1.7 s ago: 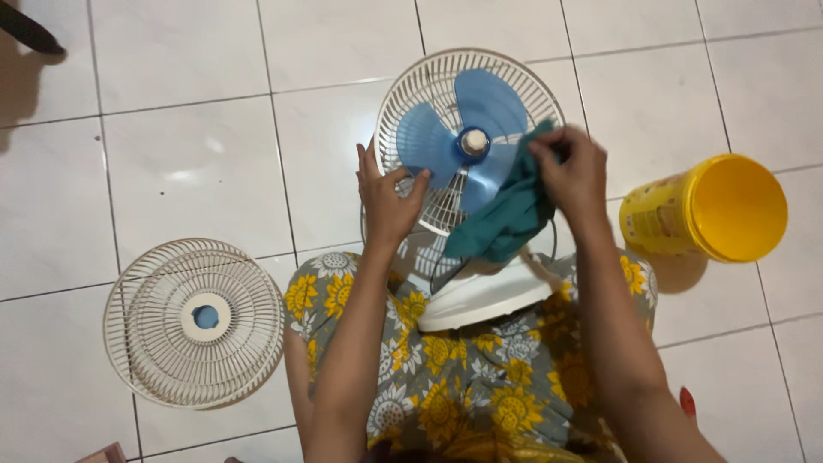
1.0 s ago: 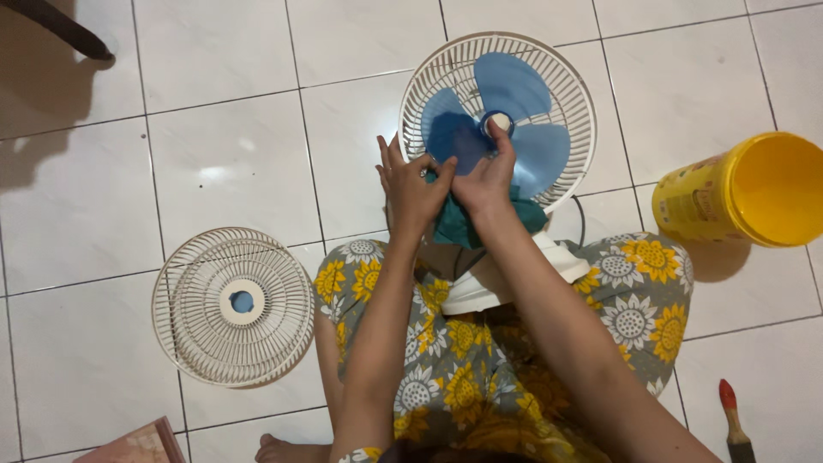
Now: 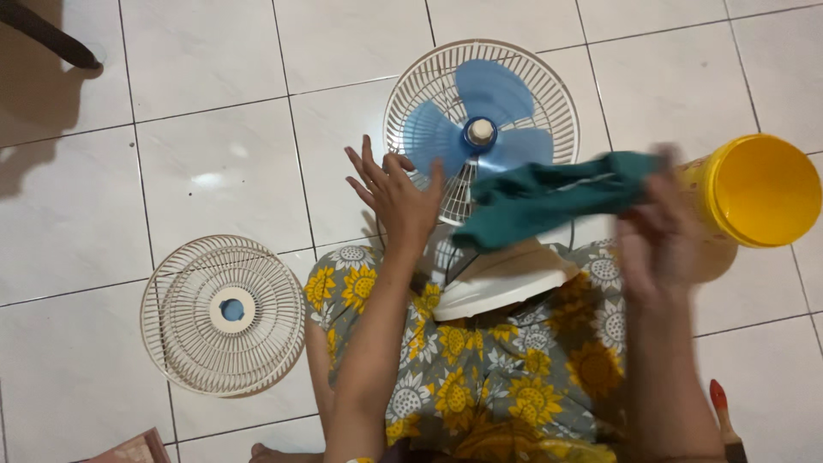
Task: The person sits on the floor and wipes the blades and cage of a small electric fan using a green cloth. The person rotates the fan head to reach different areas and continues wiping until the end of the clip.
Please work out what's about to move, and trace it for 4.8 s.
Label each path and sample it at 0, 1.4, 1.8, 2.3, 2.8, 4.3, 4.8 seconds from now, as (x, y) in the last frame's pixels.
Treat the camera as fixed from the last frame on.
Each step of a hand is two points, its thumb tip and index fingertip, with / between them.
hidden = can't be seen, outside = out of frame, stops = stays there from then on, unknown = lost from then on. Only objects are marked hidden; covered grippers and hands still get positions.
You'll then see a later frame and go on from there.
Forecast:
green cloth: (547, 195) (552, 222) (586, 77) (557, 98) (514, 104) (695, 135) (538, 209)
left hand: (445, 165)/(415, 167) (483, 202)/(459, 165) (480, 201)/(447, 158) (485, 212)/(449, 162) (484, 213)/(440, 159) (464, 188)/(438, 153) (422, 185)/(428, 152)
right hand: (645, 180)/(646, 147) (568, 183)/(576, 135) (498, 93)/(487, 61) (557, 136)/(535, 128) (479, 86)/(481, 91) (764, 124)/(775, 105) (466, 188)/(458, 179)

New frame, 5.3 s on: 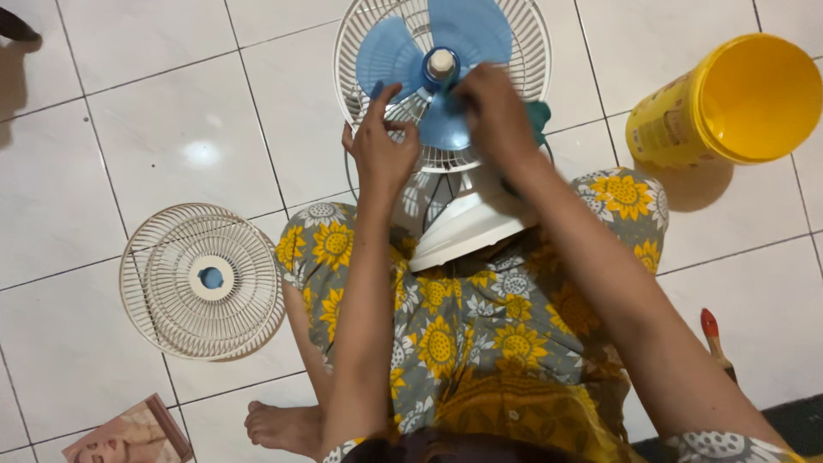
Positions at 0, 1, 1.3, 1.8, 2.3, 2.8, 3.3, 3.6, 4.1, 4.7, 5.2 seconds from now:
white desk fan with blue blades: (446, 99) (457, 112) (461, 117) (457, 114) (462, 109) (455, 98) stops
green cloth: (534, 122) (565, 47) (555, 60) (555, 75) outside outside outside outside outside (556, 116) (567, 110)
left hand: (409, 127)/(398, 87) (403, 99)/(397, 76) (402, 94)/(401, 69) (402, 87)/(399, 60) (405, 78)/(352, 38) (412, 81)/(350, 35) (401, 74)/(360, 36) (406, 80)/(388, 39) (407, 89)/(391, 41) (412, 92)/(397, 61) (407, 95)/(397, 60)
right hand: (467, 104)/(460, 91) (486, 37)/(485, 26) (503, 105)/(500, 94) (498, 119)/(494, 107) outside (412, 50)/(406, 40) (420, 38)/(415, 24) outside (523, 12)/(513, 6) (548, 130)/(545, 120) (578, 69)/(579, 47)

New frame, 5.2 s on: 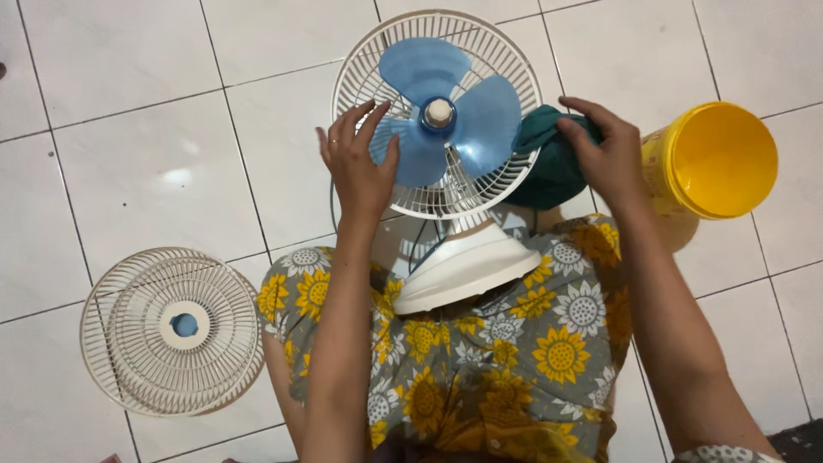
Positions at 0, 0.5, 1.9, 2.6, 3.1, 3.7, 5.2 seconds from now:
white desk fan with blue blades: (442, 145) (441, 145) (444, 148) (438, 149) (449, 159) (453, 160) (456, 167)
green cloth: (550, 157) (585, 128) (516, 189) (532, 187) (570, 191) (518, 125) (524, 52)
left hand: (395, 136)/(386, 102) (395, 141)/(389, 111) (384, 189)/(337, 145) (374, 192)/(329, 145) (373, 188)/(346, 139) stops
right hand: (560, 120)/(561, 99) (604, 97)/(619, 98) (450, 215)/(457, 206) (456, 179)/(460, 172) (626, 161)/(609, 151) (593, 80)/(530, 100) (618, 37)/(533, 36)

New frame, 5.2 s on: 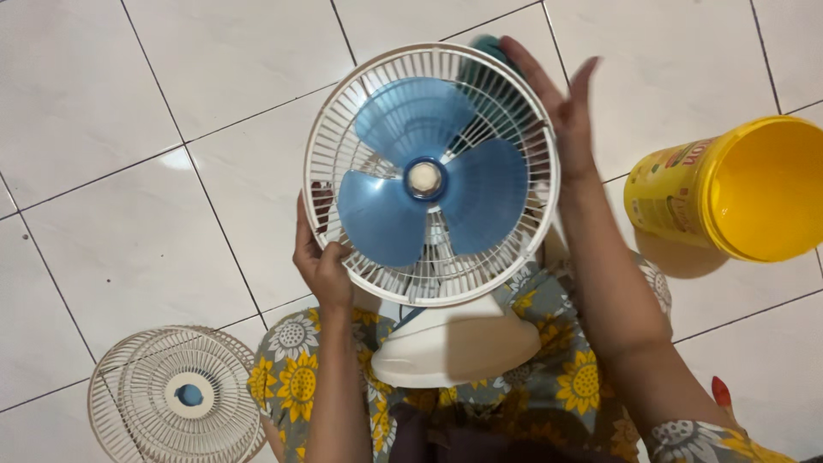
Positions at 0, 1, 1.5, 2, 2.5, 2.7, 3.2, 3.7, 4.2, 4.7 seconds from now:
white desk fan with blue blades: (430, 206) (433, 201) (426, 186) (432, 193) (432, 194) (431, 189) (433, 185) (433, 180) (431, 181) (429, 191)
green cloth: (491, 80) (483, 87) (527, 137) (545, 209) (554, 195) (593, 200) (513, 226) (518, 234) (497, 252) (478, 274)
left hand: (338, 249)/(304, 192) (344, 242)/(308, 185) (340, 221)/(302, 174) (343, 220)/(307, 169) (344, 220)/(306, 166) (341, 211)/(303, 162) (340, 212)/(303, 161) (338, 210)/(304, 157) (337, 209)/(304, 157) (337, 214)/(301, 164)
right hand: (605, 64)/(504, 51) (577, 58)/(499, 62) (572, 163)/(554, 131) (587, 211)/(577, 163) (587, 175)/(591, 144) (633, 220)/(673, 168) (553, 182)/(517, 166) (542, 190)/(518, 176) (516, 216)/(482, 210) (488, 241)/(456, 242)

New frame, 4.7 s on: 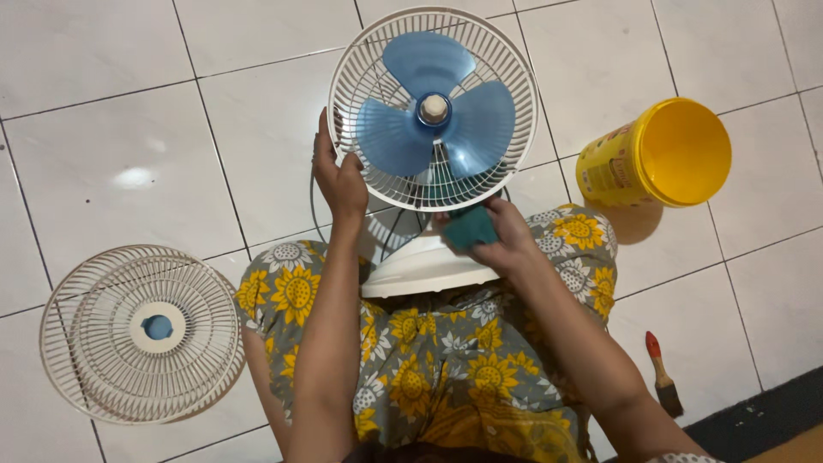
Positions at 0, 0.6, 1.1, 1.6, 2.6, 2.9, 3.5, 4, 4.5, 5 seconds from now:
green cloth: (468, 224) (535, 123) (523, 132) (516, 158) (238, 226) (335, 195) (324, 171) (317, 148) (330, 185) (318, 162)
left hand: (351, 155)/(327, 104) (351, 156)/(326, 100) (345, 154)/(318, 102) (345, 151)/(318, 105) (253, 141)/(248, 122) (308, 142)/(308, 121) (311, 153)/(305, 124) (301, 131)/(286, 100) (302, 124)/(315, 113) (293, 118)/(300, 101)
right hand: (478, 193)/(450, 196) (548, 80)/(530, 61) (537, 114)/(509, 111) (514, 175)/(503, 166) (546, 56)/(538, 53) (520, 60)/(515, 51) (513, 71)/(514, 47) (503, 77)/(505, 51) (501, 82)/(497, 61) (506, 90)/(495, 62)

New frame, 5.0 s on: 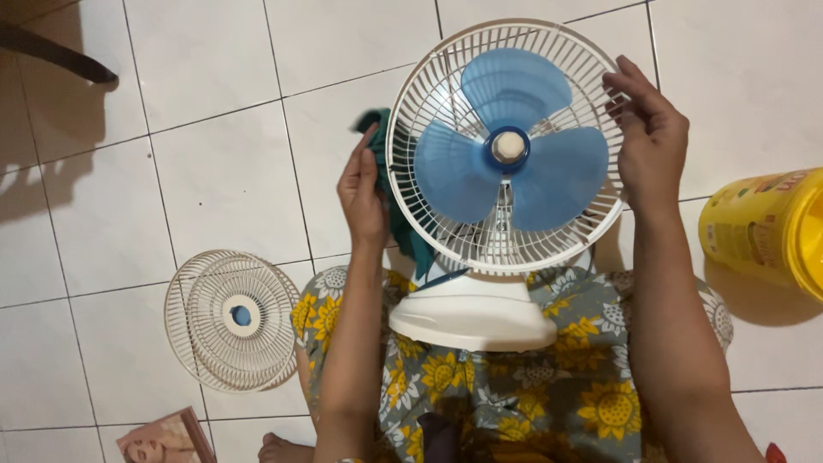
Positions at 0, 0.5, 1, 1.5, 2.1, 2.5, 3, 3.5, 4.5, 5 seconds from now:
green cloth: (393, 193) (394, 195) (398, 145) (423, 129) (392, 164) (387, 214) (410, 238) (419, 244) (430, 258) (412, 247)
left hand: (370, 152)/(381, 132) (373, 144)/(389, 132) (383, 123)/(402, 120) (397, 139)/(416, 136) (381, 172)/(397, 163) (373, 194)/(391, 190) (388, 201)/(407, 196) (402, 224)/(420, 226) (414, 255)/(433, 254) (395, 247)/(413, 240)
right hand: (624, 111)/(609, 78) (619, 111)/(605, 83) (617, 115)/(599, 88) (612, 115)/(594, 88) (608, 113)/(592, 90) (610, 112)/(596, 87) (612, 116)/(594, 91) stops

